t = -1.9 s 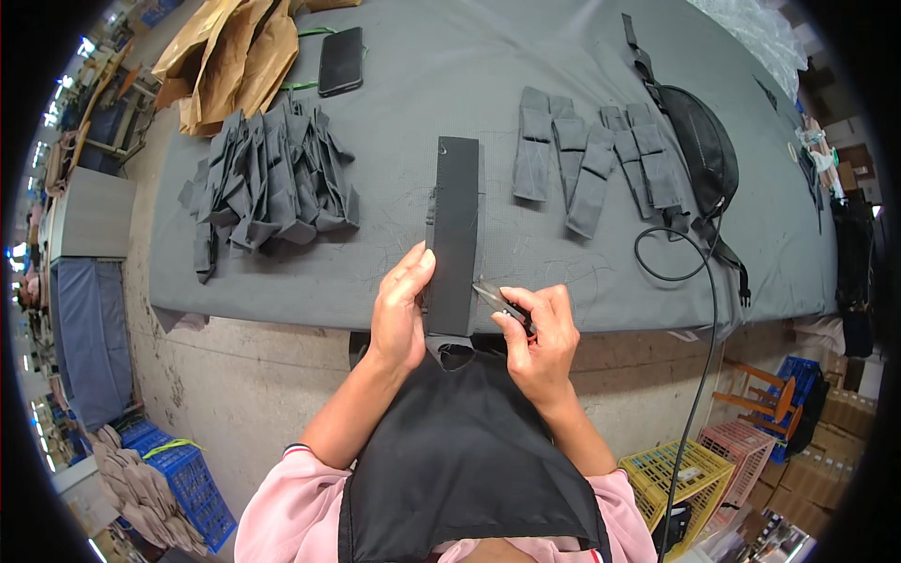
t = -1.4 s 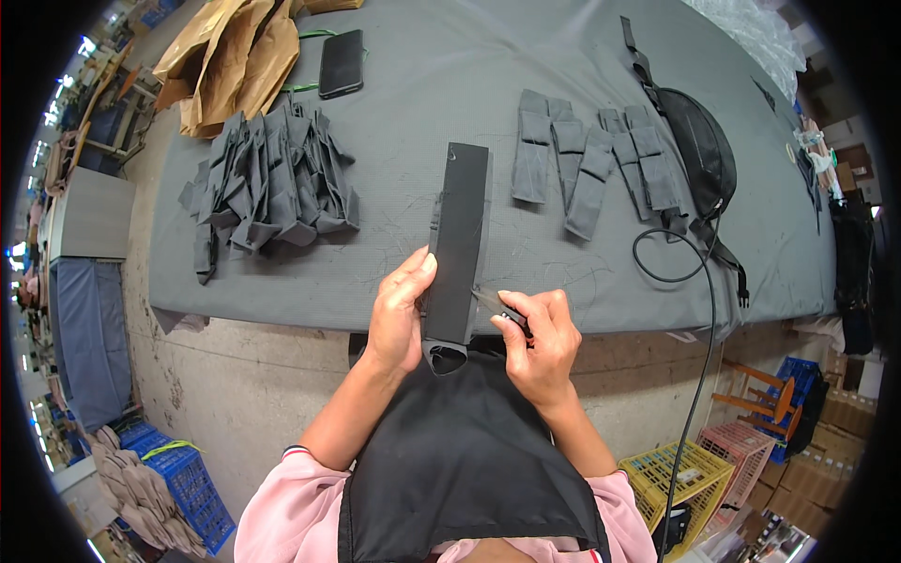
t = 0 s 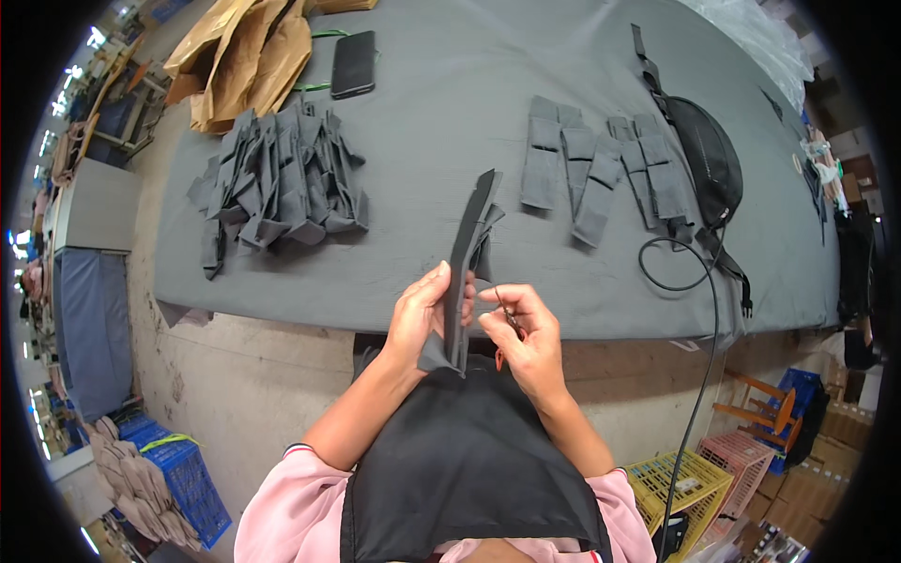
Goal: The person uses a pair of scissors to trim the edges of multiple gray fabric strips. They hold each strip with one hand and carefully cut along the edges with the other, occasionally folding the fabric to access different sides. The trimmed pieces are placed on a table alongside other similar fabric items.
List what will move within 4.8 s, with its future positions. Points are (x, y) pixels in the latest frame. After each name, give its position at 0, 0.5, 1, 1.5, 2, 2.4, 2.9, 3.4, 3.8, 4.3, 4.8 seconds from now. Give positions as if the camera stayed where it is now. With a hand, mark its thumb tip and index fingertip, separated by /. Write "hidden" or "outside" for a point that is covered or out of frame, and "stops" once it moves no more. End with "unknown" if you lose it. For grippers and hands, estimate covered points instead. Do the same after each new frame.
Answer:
gray fabric strip: (463, 274) (463, 285) (473, 290) (473, 290) (473, 296) (477, 299) (473, 299) (474, 304) (476, 308) (475, 313) (482, 313)
small black thread snips: (510, 318) (473, 335) (467, 341) (467, 342) (482, 342) (504, 336) (531, 301) (527, 302) (539, 311) (513, 304) (539, 288)
left hand: (442, 266)/(467, 272) (457, 287)/(494, 284) (467, 295)/(505, 294) (468, 295)/(504, 298) (468, 290)/(502, 293) (467, 279)/(492, 275) (468, 281)/(485, 279) (473, 287)/(486, 285) (474, 291)/(487, 288) (482, 302)/(492, 300) (493, 312)/(493, 287)
right hand: (480, 316)/(486, 308) (472, 341)/(481, 322) (465, 346)/(471, 324) (466, 347)/(470, 325) (473, 344)/(484, 320) (474, 337)/(487, 306) (528, 310)/(536, 286) (526, 310)/(533, 289) (531, 315)/(536, 298) (514, 309)/(519, 289) (525, 291)/(543, 260)

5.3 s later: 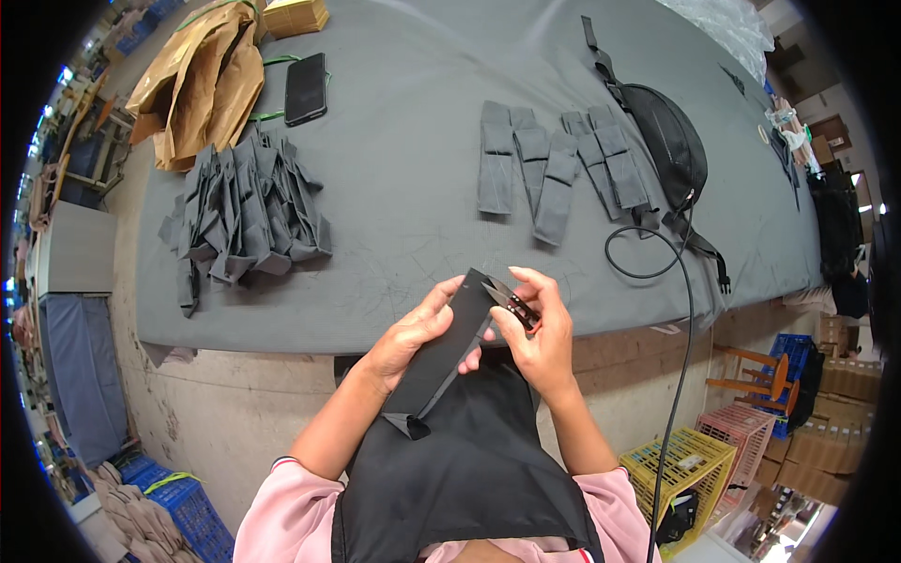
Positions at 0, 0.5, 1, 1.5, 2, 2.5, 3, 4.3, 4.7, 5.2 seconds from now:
gray fabric strip: (442, 352) (444, 356) (443, 368) (442, 373) (448, 375) (447, 345) (439, 344) (437, 324) (445, 315) (440, 326)
small black thread snips: (512, 303) (509, 305) (518, 315) (523, 325) (535, 314) (523, 329) (525, 331) (518, 321) (530, 314) (505, 244)
left hand: (443, 304)/(476, 287) (452, 298)/(487, 297) (464, 311)/(495, 312) (468, 320)/(498, 327) (477, 322)/(505, 318) (483, 345)/(477, 305) (476, 348)/(470, 310) (466, 332)/(458, 288) (474, 330)/(463, 287) (464, 303)/(479, 293)
right hand: (498, 307)/(514, 276) (503, 312)/(507, 284) (527, 324)/(521, 300) (531, 330)/(527, 309) (536, 323)/(532, 299) (506, 333)/(497, 300) (514, 331)/(499, 313) (511, 327)/(523, 304) (509, 311)/(518, 297) (481, 241)/(488, 251)

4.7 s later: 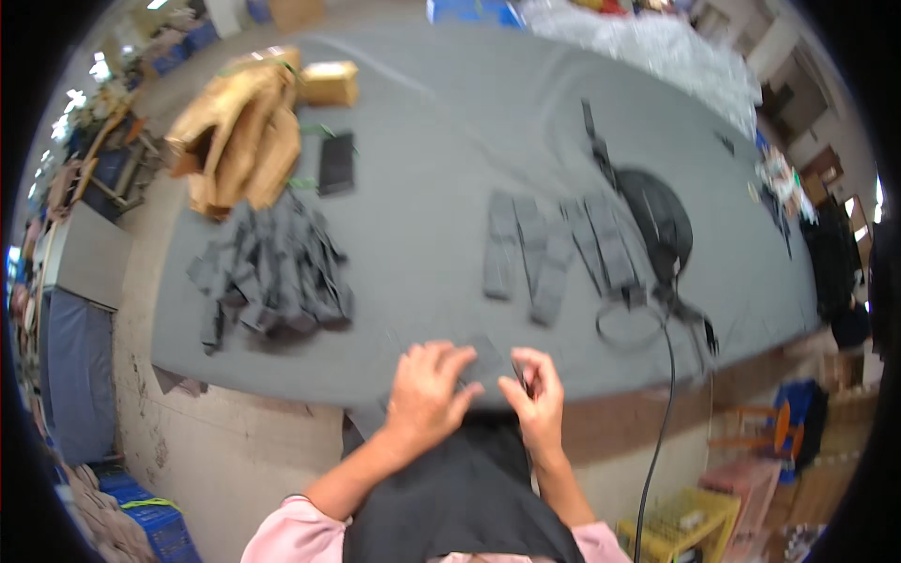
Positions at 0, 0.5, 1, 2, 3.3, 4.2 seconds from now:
gray fabric strip: (450, 377) (445, 386) (453, 353) (445, 336) (445, 337) (463, 349)
small black thread snips: (524, 379) (504, 319) (490, 341) (497, 349) (483, 348) (497, 356)
left hand: (475, 391)/(467, 354) (467, 368)/(480, 360) (473, 351)/(469, 337) (451, 336)/(456, 335) (451, 346)/(455, 346) (462, 359)/(466, 363)
right hand: (505, 376)/(513, 364) (484, 316)/(490, 324) (470, 342)/(474, 340) (483, 349)/(499, 332) (482, 354)/(486, 336) (493, 359)/(497, 343)

